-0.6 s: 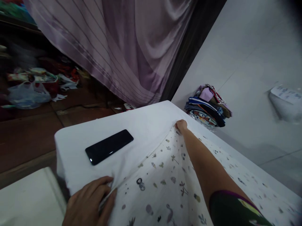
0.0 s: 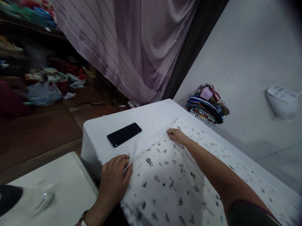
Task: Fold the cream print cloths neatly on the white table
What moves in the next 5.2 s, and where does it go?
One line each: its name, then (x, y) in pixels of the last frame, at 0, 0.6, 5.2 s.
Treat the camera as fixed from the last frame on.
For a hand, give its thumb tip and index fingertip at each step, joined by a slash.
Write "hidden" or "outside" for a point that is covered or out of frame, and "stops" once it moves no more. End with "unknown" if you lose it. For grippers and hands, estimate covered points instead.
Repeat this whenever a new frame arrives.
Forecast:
cream print cloth: (201, 182) (204, 192) (219, 194)
left hand: (131, 165)/(129, 168) (130, 165)/(129, 168) (227, 205)/(210, 187)
right hand: (170, 135)/(166, 134) (166, 129)/(166, 129) outside

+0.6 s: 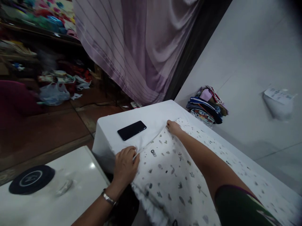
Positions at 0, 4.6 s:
cream print cloth: (201, 179) (216, 185)
left hand: (138, 155)/(137, 158) (220, 190)/(206, 177)
right hand: (168, 127)/(168, 127) outside/(296, 221)

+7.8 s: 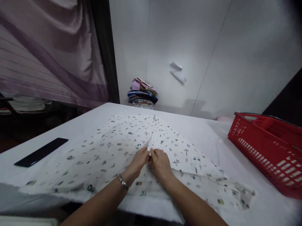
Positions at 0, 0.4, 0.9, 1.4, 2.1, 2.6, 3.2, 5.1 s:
cream print cloth: (137, 151) (134, 151) (142, 151) (140, 151) (152, 138) (151, 137) (148, 140) (150, 141)
left hand: (152, 152)/(153, 148) (162, 138)/(159, 132) (167, 135)/(162, 125) (161, 146)/(158, 139) (155, 151)/(155, 143) (155, 151)/(156, 143) (157, 144)/(156, 143) (143, 114)/(143, 114)
right hand: (154, 160)/(150, 150) (164, 144)/(162, 135) (166, 139)/(166, 132) (199, 116)/(195, 114) (203, 120)/(204, 119) (188, 122)/(186, 121) (173, 123)/(172, 123) unknown

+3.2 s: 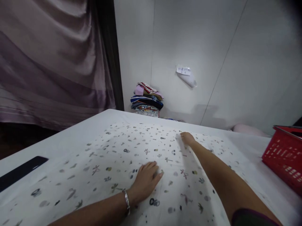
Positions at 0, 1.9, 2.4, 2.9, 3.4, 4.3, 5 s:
cream print cloth: (149, 160) (152, 159) (152, 157) (153, 155) (154, 157) (150, 155) (149, 155)
left hand: (160, 173)/(160, 168) (146, 123)/(146, 122) (147, 128)/(148, 122) (155, 132)/(155, 129) (134, 125)/(133, 123) (108, 125)/(107, 124) (112, 126)/(109, 123)

